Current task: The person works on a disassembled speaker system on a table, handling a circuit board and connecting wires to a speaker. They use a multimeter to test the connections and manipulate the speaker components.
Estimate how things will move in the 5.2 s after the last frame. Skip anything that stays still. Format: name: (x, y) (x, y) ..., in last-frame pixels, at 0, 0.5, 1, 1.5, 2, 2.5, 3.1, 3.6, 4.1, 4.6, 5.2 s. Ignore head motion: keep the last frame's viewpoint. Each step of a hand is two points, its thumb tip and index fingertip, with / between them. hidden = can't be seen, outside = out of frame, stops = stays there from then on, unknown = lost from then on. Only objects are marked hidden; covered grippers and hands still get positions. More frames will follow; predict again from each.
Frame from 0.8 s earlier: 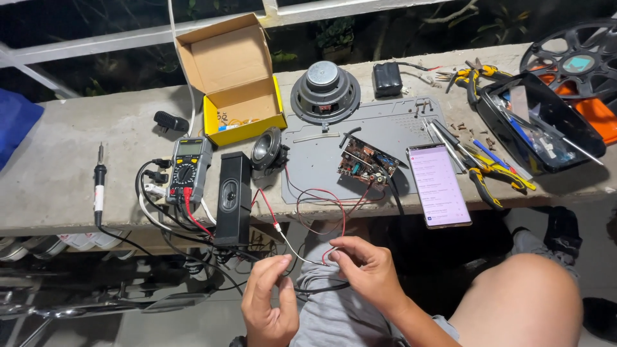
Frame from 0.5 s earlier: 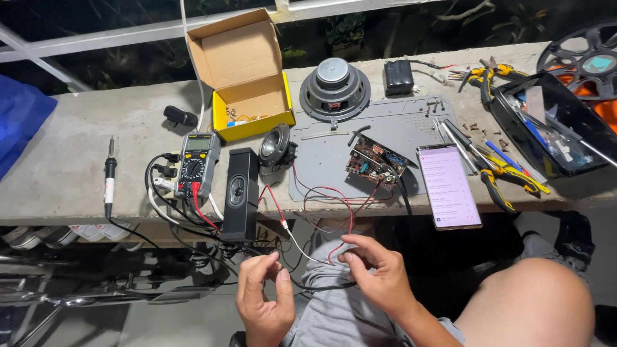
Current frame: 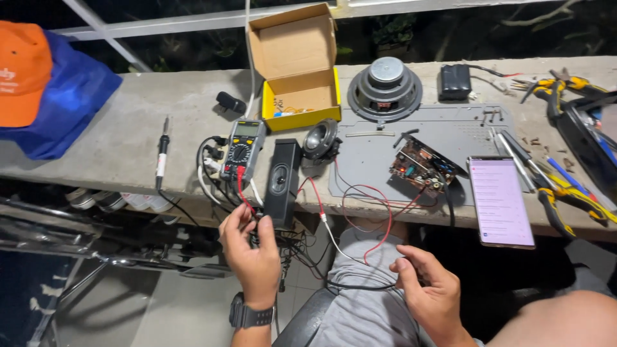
left hand: (264, 220)/(243, 207) (292, 211)/(261, 198) (291, 213)/(258, 200) (288, 215)/(255, 201) stops

